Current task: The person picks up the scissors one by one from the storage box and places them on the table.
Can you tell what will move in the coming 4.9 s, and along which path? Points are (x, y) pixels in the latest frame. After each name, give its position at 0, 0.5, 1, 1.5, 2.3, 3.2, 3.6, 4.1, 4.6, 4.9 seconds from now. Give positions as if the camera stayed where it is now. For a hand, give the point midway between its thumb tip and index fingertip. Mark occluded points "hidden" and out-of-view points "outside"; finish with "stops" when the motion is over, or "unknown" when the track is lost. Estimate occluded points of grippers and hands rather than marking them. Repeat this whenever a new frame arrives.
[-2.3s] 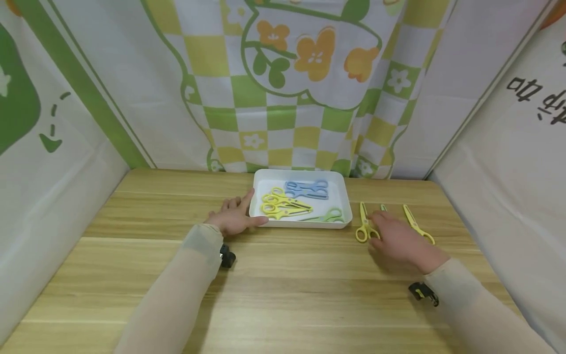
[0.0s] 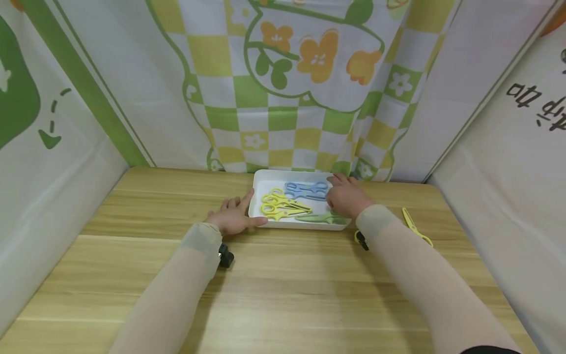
green scissors: (324, 218) (325, 210) (337, 213) (351, 237) (356, 265) (351, 256) stops
right hand: (329, 205) (331, 204) (344, 217) (360, 243) (365, 268) (359, 262) (360, 251) (353, 230) (321, 201) (312, 192)

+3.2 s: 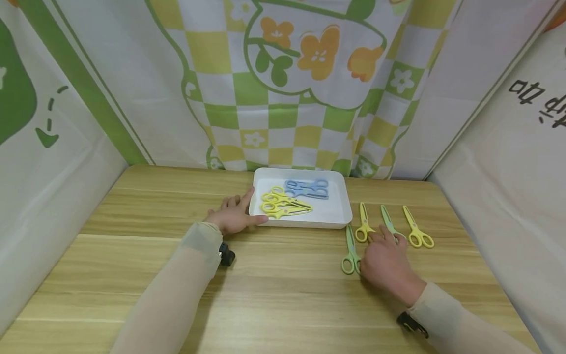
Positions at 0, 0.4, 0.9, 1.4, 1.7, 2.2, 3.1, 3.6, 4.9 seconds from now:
blue scissors: (314, 188) (314, 188) (314, 188) (314, 188) (311, 187) (310, 190) (318, 200) (319, 201) (335, 215)
right hand: (360, 261) (361, 250) (354, 229) (321, 199) (313, 190) (315, 198) (326, 193) (329, 203) (347, 223)

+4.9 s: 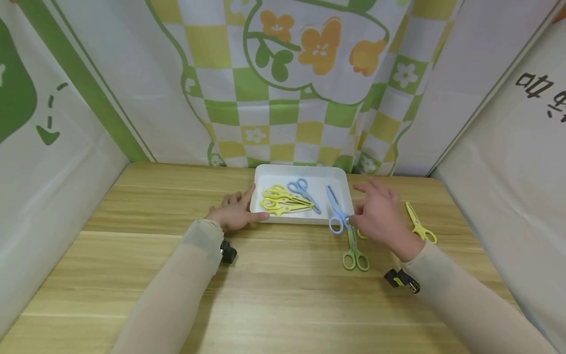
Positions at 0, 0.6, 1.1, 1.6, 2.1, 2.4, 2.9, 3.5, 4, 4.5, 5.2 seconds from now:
blue scissors: (337, 212) (336, 265) (326, 275) (325, 271) (324, 255) (325, 252) (326, 252) stops
right hand: (348, 221) (347, 266) (335, 275) (314, 288) (319, 273) (321, 271) (322, 272) (337, 213) (333, 201) stops

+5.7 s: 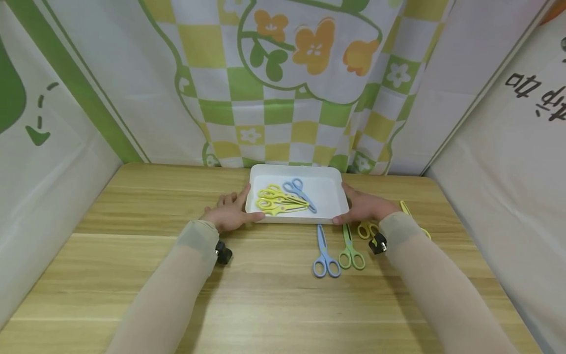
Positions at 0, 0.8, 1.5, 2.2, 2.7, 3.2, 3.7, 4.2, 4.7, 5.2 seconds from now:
yellow scissors: (280, 200) (280, 200) (280, 200) (280, 200) (283, 204) (282, 207) (283, 208) (281, 206) (284, 208) (280, 246)

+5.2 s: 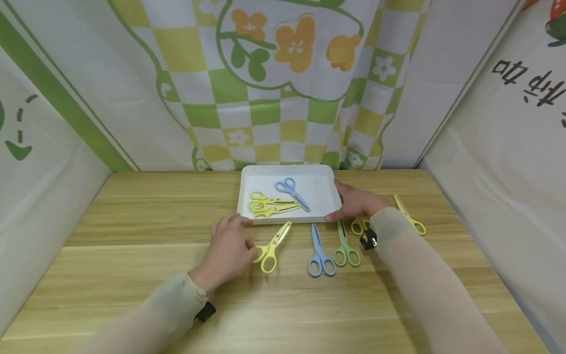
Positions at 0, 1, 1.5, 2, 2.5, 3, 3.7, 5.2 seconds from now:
yellow scissors: (272, 248) (277, 263) (291, 253) stops
left hand: (247, 251) (268, 275) (283, 267) (287, 265) (287, 237) (248, 201) (249, 205) (240, 216)

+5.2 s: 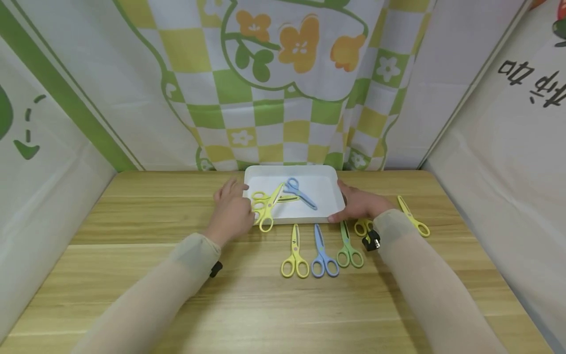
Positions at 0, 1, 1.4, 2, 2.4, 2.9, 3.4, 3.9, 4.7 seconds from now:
yellow scissors: (268, 209) (257, 264) (259, 263) (267, 253) stops
left hand: (243, 216) (235, 268) (246, 276) (258, 268) (261, 264) (257, 203) (265, 211) (256, 193) (253, 197)

